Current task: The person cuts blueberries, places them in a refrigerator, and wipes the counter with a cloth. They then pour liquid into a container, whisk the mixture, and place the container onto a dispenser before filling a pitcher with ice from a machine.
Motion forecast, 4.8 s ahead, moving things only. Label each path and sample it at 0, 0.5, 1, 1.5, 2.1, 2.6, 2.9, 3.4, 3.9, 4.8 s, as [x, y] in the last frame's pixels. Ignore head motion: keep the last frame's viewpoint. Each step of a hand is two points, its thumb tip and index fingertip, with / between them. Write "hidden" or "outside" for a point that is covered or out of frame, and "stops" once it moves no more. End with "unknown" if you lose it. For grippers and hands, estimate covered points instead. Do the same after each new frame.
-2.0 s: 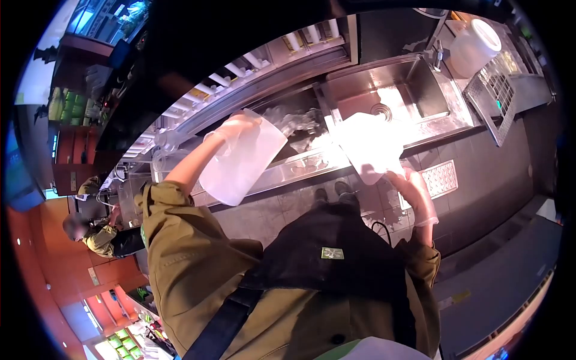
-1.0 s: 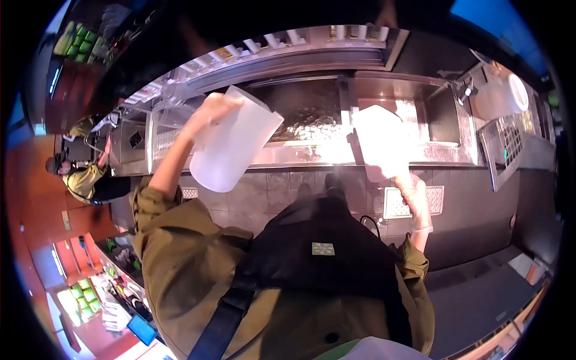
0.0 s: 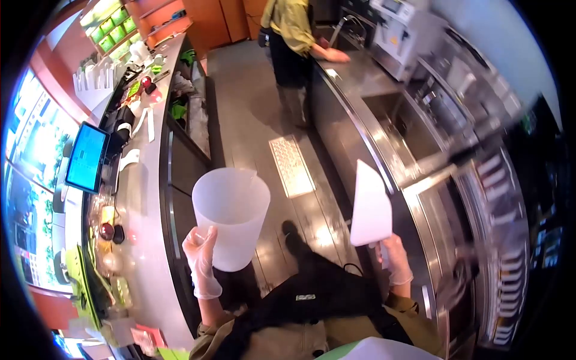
translucent plastic pitcher: [230, 216] [165, 90] [190, 23] [199, 13] outside outside outside outside outside outside
white plastic ice scoop: [371, 207] [214, 55] [218, 17] [235, 1] outside outside outside outside outside outside
left hand: [215, 227]/[210, 239] [153, 93]/[152, 98] [181, 24]/[179, 27] [196, 12]/[195, 14] outside outside outside outside outside outside
right hand: [383, 236]/[374, 242] [224, 61]/[226, 67] [219, 21]/[219, 24] [234, 3]/[232, 6] outside outside outside outside outside outside

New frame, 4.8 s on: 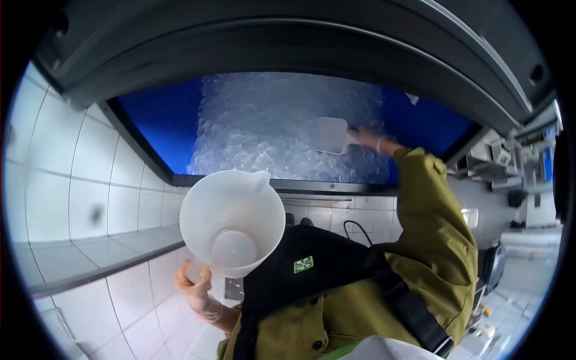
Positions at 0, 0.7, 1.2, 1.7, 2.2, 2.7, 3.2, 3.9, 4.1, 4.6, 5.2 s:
translucent plastic pitcher: [232, 222] [203, 207] [200, 212] [192, 208] [195, 201] [193, 193] [197, 195] [202, 194] [199, 194] [196, 193] [196, 206]
white plastic ice scoop: [329, 136] [247, 137] [314, 116] [238, 122] [228, 146] [285, 119] [259, 122] [252, 98] [297, 119] [248, 126] [202, 155]
left hand: [206, 267]/[199, 269] [188, 217]/[186, 219] [180, 225]/[179, 227] [183, 238]/[180, 236] [192, 203]/[189, 204] [179, 216]/[179, 224] [183, 222]/[181, 229] [180, 213]/[177, 214] [179, 215]/[177, 220] [180, 218]/[177, 225] [176, 213]/[173, 214]
right hand: [346, 128]/[352, 139] [278, 109]/[298, 120] [335, 112]/[347, 118] [257, 122]/[270, 139] [248, 107]/[270, 108] [299, 111]/[306, 108] [281, 115]/[296, 128] [279, 90]/[292, 93] [304, 108]/[314, 109] [271, 125]/[283, 139] [221, 131]/[239, 120]

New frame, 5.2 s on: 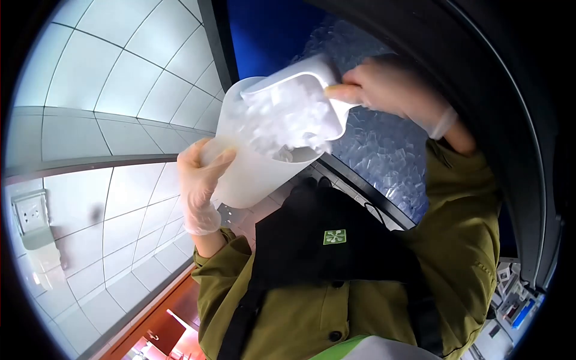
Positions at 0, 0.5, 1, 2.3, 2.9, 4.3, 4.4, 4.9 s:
translucent plastic pitcher: [259, 153] [263, 133] [265, 138] [261, 144] [264, 190] [271, 154] [269, 154] [249, 169]
white plastic ice scoop: [295, 103] [344, 113] [329, 98] [375, 68] [324, 90] [378, 81] [365, 89] [306, 125]
left hand: [233, 150]/[228, 147] [225, 159]/[216, 161] [231, 169]/[225, 171] [227, 189]/[221, 191] [244, 267]/[247, 257] [241, 207]/[235, 204] stops
right hand: [334, 95]/[354, 93] [363, 108]/[363, 111] [347, 105]/[348, 123] [412, 85]/[418, 87] [342, 90]/[344, 106] [421, 96]/[417, 96] [419, 94]/[414, 91] [352, 107]/[383, 124]

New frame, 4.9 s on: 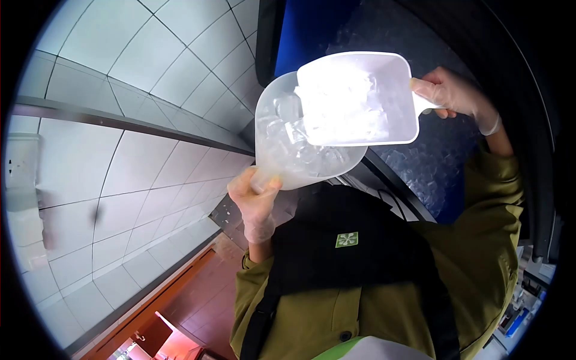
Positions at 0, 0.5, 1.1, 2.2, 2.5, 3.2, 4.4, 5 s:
translucent plastic pitcher: [297, 137] [287, 132] [287, 132] [244, 279] [242, 307] [243, 353] outside outside
white plastic ice scoop: [358, 99] [358, 113] [365, 95] [339, 79] [349, 73] [222, 214] outside outside
left hand: [279, 178]/[272, 175] [275, 173]/[265, 173] [273, 180]/[263, 183] [264, 350]/[266, 338] outside/[274, 357] outside outside outside
right hand: [407, 83]/[423, 106] [412, 102]/[424, 117] [421, 101]/[420, 120] [358, 85]/[361, 103] [376, 81]/[378, 101] [251, 215]/[270, 210] outside outside

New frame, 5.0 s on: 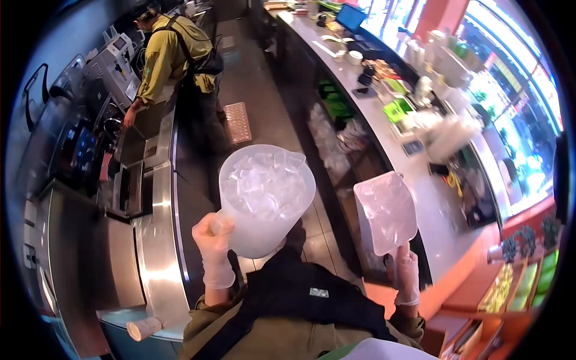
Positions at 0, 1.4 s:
translucent plastic pitcher: [265, 198] [243, 1]
white plastic ice scoop: [386, 213] [268, 2]
left hand: [232, 220]/[227, 223] [240, 3]/[239, 4]
right hand: [405, 239]/[391, 259] [274, 1]/[274, 5]

